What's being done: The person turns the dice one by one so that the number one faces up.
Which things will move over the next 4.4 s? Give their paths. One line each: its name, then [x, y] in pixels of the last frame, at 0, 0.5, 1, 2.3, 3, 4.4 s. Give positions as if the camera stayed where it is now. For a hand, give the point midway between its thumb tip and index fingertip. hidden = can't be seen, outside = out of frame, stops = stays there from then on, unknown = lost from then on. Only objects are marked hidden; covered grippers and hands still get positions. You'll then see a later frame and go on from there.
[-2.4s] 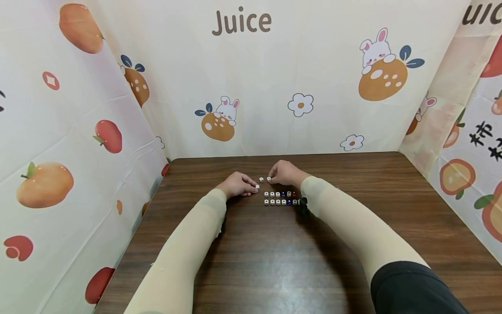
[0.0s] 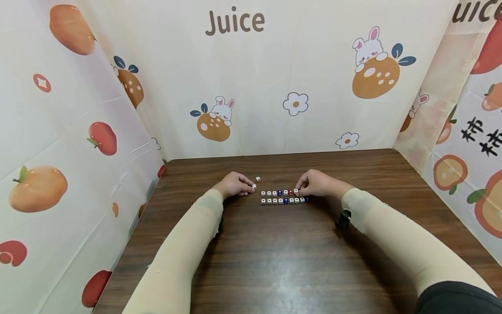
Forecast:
right hand: [299, 195] [299, 196] [299, 196] [272, 178] [258, 179] [263, 180]

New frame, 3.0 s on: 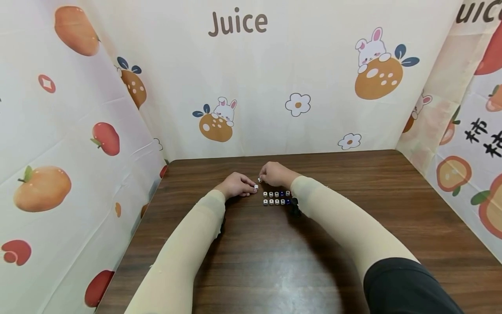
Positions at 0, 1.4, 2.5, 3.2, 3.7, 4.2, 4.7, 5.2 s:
white die: [260, 180] [263, 180] [267, 178] [292, 178] [303, 188] stops
right hand: [260, 179] [265, 181] [268, 182] [295, 182] [306, 192] [306, 196] [306, 196] [308, 190]

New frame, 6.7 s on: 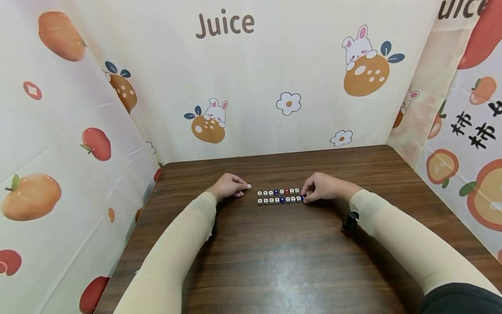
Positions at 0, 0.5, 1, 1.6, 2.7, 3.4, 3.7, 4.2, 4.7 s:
white die: [249, 186] [249, 186] [249, 186] [249, 186] [250, 185] [289, 182] [298, 184] [304, 187] [304, 189]
left hand: [247, 188] [248, 190] [249, 191] [249, 191] [251, 188] [290, 185] [299, 188] [306, 190] [305, 192]

